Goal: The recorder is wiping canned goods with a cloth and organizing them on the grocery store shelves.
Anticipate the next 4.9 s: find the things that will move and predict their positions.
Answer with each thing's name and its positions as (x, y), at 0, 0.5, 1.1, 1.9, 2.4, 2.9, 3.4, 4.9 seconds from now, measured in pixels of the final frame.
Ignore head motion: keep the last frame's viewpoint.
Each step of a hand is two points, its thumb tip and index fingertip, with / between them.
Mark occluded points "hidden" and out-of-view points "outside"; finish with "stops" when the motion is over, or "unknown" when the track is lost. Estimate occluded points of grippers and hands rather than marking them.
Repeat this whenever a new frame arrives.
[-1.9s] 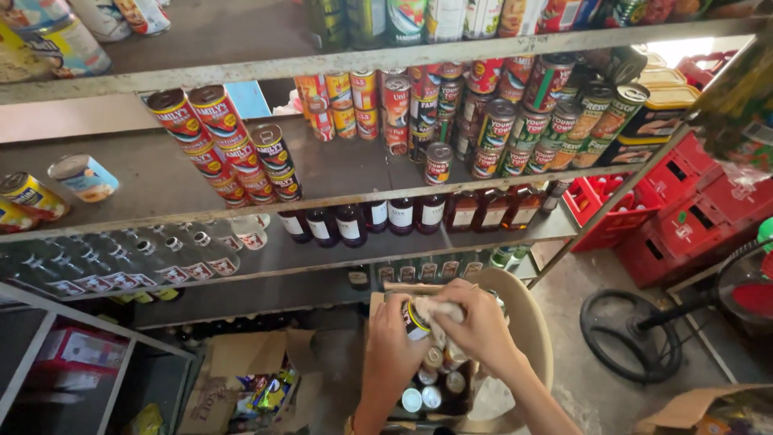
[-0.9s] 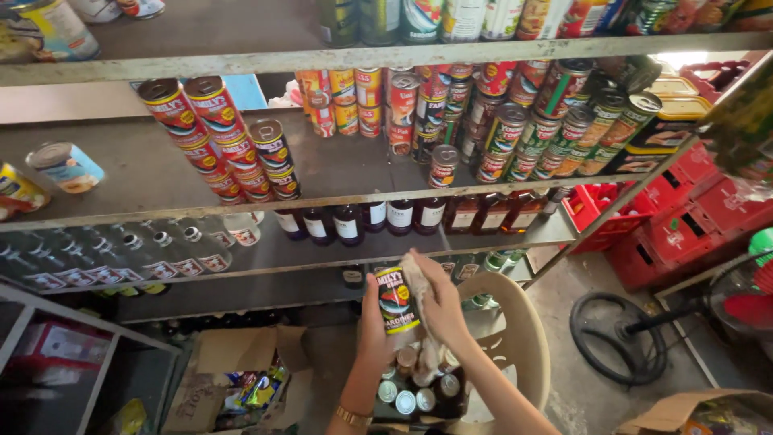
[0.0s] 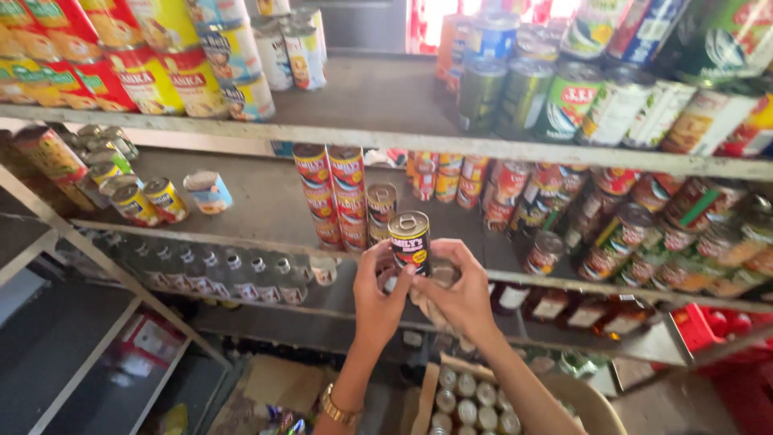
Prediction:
beige wiping cloth: (437, 296) (418, 269) (406, 249) (403, 251) (393, 283) (386, 277) (387, 278) (365, 273)
black Family's sardine can: (411, 244) (396, 192) (383, 162) (376, 168) (376, 163) (381, 162) (381, 163) (354, 160)
stacked bunch of Family's sardine cans: (348, 205) (348, 205) (348, 205) (348, 205) (348, 205) (346, 204) (345, 204) (322, 198)
left hand: (411, 268)/(393, 243) (400, 213)/(377, 197) (386, 187)/(366, 177) (379, 197)/(364, 183) (344, 239)/(318, 228) (335, 236)/(308, 220) (334, 237)/(308, 220) (313, 231)/(288, 218)
right hand: (415, 281)/(428, 248) (404, 246)/(417, 195) (391, 228)/(399, 171) (387, 235)/(394, 175) (387, 251)/(397, 230) (380, 250)/(393, 234) (380, 251)/(390, 236) (356, 246)/(368, 232)

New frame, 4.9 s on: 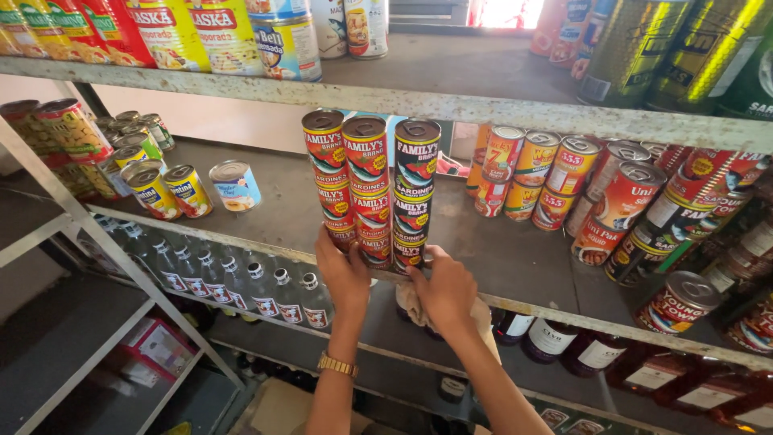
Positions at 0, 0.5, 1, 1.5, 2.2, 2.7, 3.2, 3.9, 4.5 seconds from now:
beige wiping cloth: (418, 304) (413, 304) (410, 306) (592, 371) (708, 409) outside outside outside outside
stacked bunch of Family's sardine cans: (371, 201) (366, 202) (364, 196) (355, 195) stops
red Young's Town sardine can: (676, 302) (676, 302) (676, 302) (676, 302) (681, 296) outside outside outside outside
left hand: (355, 244)/(326, 224) (350, 243)/(320, 223) (349, 250)/(329, 232) (531, 297)/(532, 288) (716, 321)/(689, 277) outside outside outside outside
right hand: (408, 268)/(425, 250) (402, 267)/(419, 249) (402, 272)/(420, 247) (595, 321)/(602, 303) (708, 354)/(728, 305) outside outside outside outside

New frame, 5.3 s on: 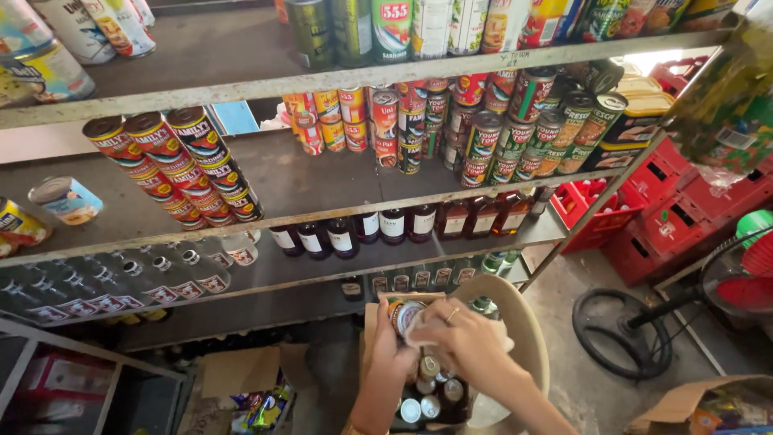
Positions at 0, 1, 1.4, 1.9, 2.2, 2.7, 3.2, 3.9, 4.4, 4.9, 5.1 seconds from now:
beige wiping cloth: (425, 329) (445, 323) (426, 322) (436, 321) (407, 323) (418, 319) (426, 321) (428, 315) (431, 331) (476, 288) (428, 314)
red Young's Town sardine can: (403, 317) (408, 316) (411, 320) (415, 325) (393, 293) (394, 309) (404, 326) (412, 333) (411, 318) (433, 332) (422, 326)
left hand: (384, 300)/(412, 297) (387, 295)/(414, 296) (392, 292)/(403, 288) (381, 301)/(402, 296) (365, 299)/(402, 292) (379, 293)/(378, 281) (396, 303)/(400, 300) (389, 311)/(399, 306) (371, 315)/(408, 301) (437, 318)/(416, 297) (406, 296)/(417, 298)
right hand: (432, 349)/(413, 338) (449, 338)/(430, 337) (425, 313)/(419, 284) (439, 293)/(423, 274) (417, 338)/(409, 303) (430, 324)/(418, 296) (436, 309)/(423, 286) (428, 305)/(420, 283) (416, 348)/(415, 325) (468, 273)/(475, 262) (427, 323)/(428, 290)

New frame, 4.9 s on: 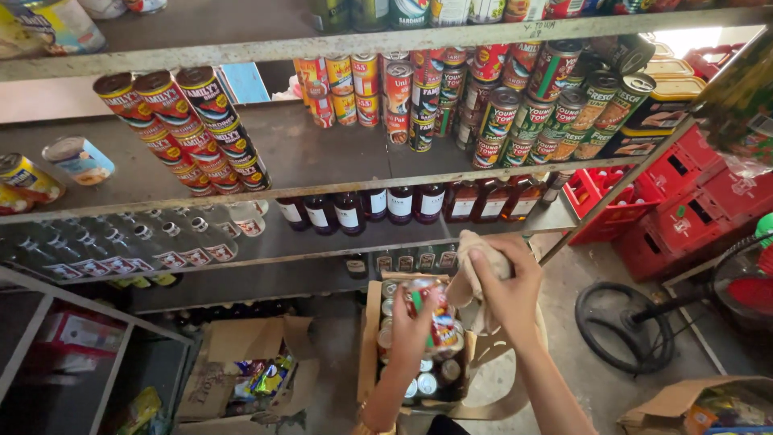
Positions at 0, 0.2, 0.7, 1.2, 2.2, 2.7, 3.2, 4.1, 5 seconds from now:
beige wiping cloth: (478, 272) (428, 296) (423, 307) (446, 269) (446, 325) (437, 296) (421, 314) (446, 304) (426, 306)
red Young's Town sardine can: (432, 314) (422, 309) (395, 296) (427, 312) (415, 312) (421, 316) (393, 312) (396, 300) (404, 296)
left hand: (437, 301)/(417, 280) (407, 279)/(418, 282) (363, 275)/(393, 266) (407, 284)/(423, 287) (438, 322)/(414, 288) (448, 328)/(421, 292) (369, 289)/(403, 288) (370, 282)/(393, 278) (373, 278)/(398, 277)
right hand: (470, 257)/(478, 246) (427, 305)/(430, 272) (424, 296)/(419, 271) (443, 262)/(437, 243) (444, 330)/(430, 314) (437, 305)/(427, 287) (417, 325)/(411, 309) (449, 310)/(437, 293) (422, 282)/(418, 254)

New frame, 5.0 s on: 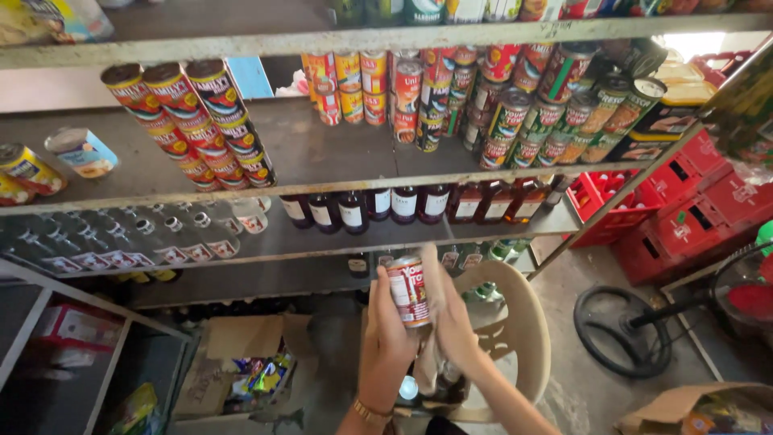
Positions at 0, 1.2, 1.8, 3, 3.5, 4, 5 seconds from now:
beige wiping cloth: (432, 302) (439, 269) (432, 278) (362, 227) (341, 220) (338, 225) (431, 212)
red Young's Town sardine can: (409, 291) (421, 307) (415, 296) (313, 161) (299, 149) (287, 147) (282, 150)
left hand: (378, 272)/(403, 272) (395, 276)/(416, 280) (393, 274)/(416, 277) (311, 165)/(301, 152) (292, 151)/(285, 137) (287, 167)/(274, 153) (393, 160)/(392, 147)
right hand: (429, 279)/(425, 250) (444, 272)/(441, 244) (437, 284)/(446, 252) (337, 198)/(327, 167) (324, 191)/(319, 152) (309, 193)/(307, 149) (425, 177)/(418, 163)

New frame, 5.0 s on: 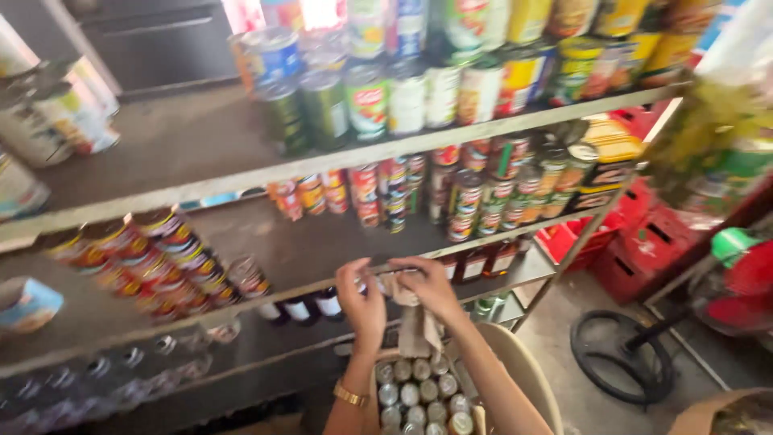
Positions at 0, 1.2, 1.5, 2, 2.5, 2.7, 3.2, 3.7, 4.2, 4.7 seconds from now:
beige wiping cloth: (414, 317) (501, 291) (481, 324) (436, 380) (446, 414) (460, 411) (439, 424) (446, 408) (450, 385) (445, 390)
red Young's Town sardine can: (508, 157) (458, 250) (433, 340) (416, 394) (426, 423) (430, 422) (422, 428) (423, 405) (422, 389) (420, 390)
left hand: (365, 274)/(362, 263) (492, 246)/(461, 228) (464, 344)/(439, 318) (444, 412)/(416, 372) outside/(427, 400) outside/(424, 408) outside/(417, 411) (441, 420)/(421, 393) (444, 399)/(420, 372) (443, 406)/(420, 372)
right hand: (400, 282)/(390, 268) (507, 271)/(503, 230) (482, 312)/(476, 300) (433, 389)/(428, 368) (443, 433)/(436, 416) (450, 415)/(457, 399) (432, 433)/(429, 415) (439, 421)/(433, 404) (445, 390)/(442, 372) (441, 405)/(429, 392)

